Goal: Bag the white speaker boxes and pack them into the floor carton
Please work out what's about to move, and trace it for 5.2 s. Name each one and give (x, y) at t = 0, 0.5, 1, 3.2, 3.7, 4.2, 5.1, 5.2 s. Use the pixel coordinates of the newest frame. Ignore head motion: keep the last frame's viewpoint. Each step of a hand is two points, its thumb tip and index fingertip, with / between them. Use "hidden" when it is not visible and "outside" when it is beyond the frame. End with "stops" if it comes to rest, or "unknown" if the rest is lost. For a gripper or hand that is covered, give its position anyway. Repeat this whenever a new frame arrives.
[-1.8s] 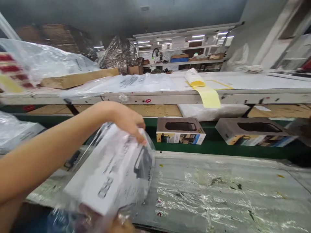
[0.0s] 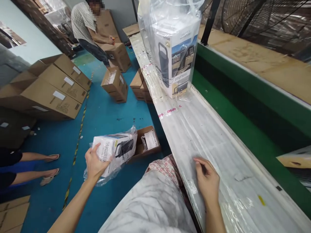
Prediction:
white speaker box in clear bag: (114, 150) (126, 155) (123, 149) hidden hidden hidden hidden hidden
left hand: (111, 153)/(99, 143) (122, 156)/(118, 142) (122, 142)/(108, 142) unknown

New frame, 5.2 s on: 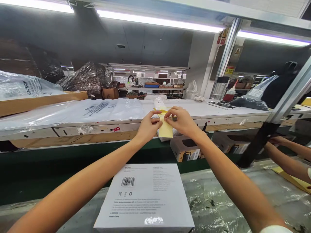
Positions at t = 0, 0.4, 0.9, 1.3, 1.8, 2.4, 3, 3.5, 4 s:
white speaker box: (146, 199) (146, 199) (140, 209) (143, 208) (146, 181) stops
yellow sticker sheet: (165, 126) (165, 122) (165, 122) (165, 122) (165, 122) (172, 119) (171, 118) (164, 119) (166, 122)
long white packet: (159, 104) (159, 104) (159, 104) (159, 104) (159, 104) (160, 105) (171, 99) (168, 108) (171, 110)
left hand: (163, 122)/(162, 113) (136, 160)/(144, 144) outside/(132, 173) outside/(129, 174) (112, 170)/(127, 141) (154, 109)/(165, 106) (171, 106)/(169, 99) (174, 110)/(170, 105) (176, 113)/(173, 107)
right hand: (167, 119)/(165, 120) (160, 148)/(161, 152) (137, 190)/(141, 195) (139, 192)/(137, 182) (160, 142)/(156, 128) (182, 125)/(171, 121) (178, 122)/(168, 118) (168, 122)/(160, 118) (169, 127)/(161, 124)

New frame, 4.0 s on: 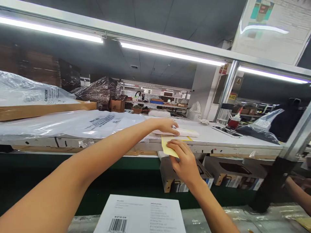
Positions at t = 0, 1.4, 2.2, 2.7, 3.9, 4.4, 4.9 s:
clear plastic bag: (87, 122) (87, 122) (84, 127) (86, 126) hidden hidden outside
yellow sticker sheet: (170, 146) hidden hidden hidden hidden (161, 159) (161, 159)
left hand: (180, 135)/(178, 128) (66, 145)/(79, 141) (20, 109)/(19, 109) (35, 84)/(41, 80) (98, 119)/(98, 116) (95, 119)/(94, 123) unknown
right hand: (173, 151)/(165, 147) (122, 147)/(114, 139) (117, 137)/(120, 136) (89, 136)/(94, 136) unknown

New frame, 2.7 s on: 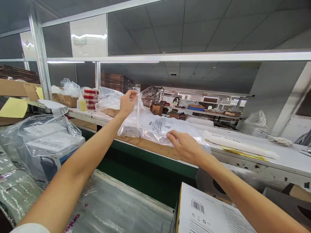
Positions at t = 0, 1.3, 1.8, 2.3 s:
clear plastic bag: (158, 126) hidden hidden outside
left hand: (137, 98)/(138, 95) (158, 121)/(157, 119) (160, 122)/(158, 125) unknown

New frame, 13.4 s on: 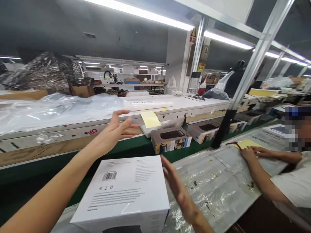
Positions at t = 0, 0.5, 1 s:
left hand: (133, 116)/(128, 113) (148, 123)/(144, 108) (144, 124)/(146, 109)
right hand: (178, 193)/(164, 157) (153, 114)/(151, 115) (149, 114)/(147, 115)

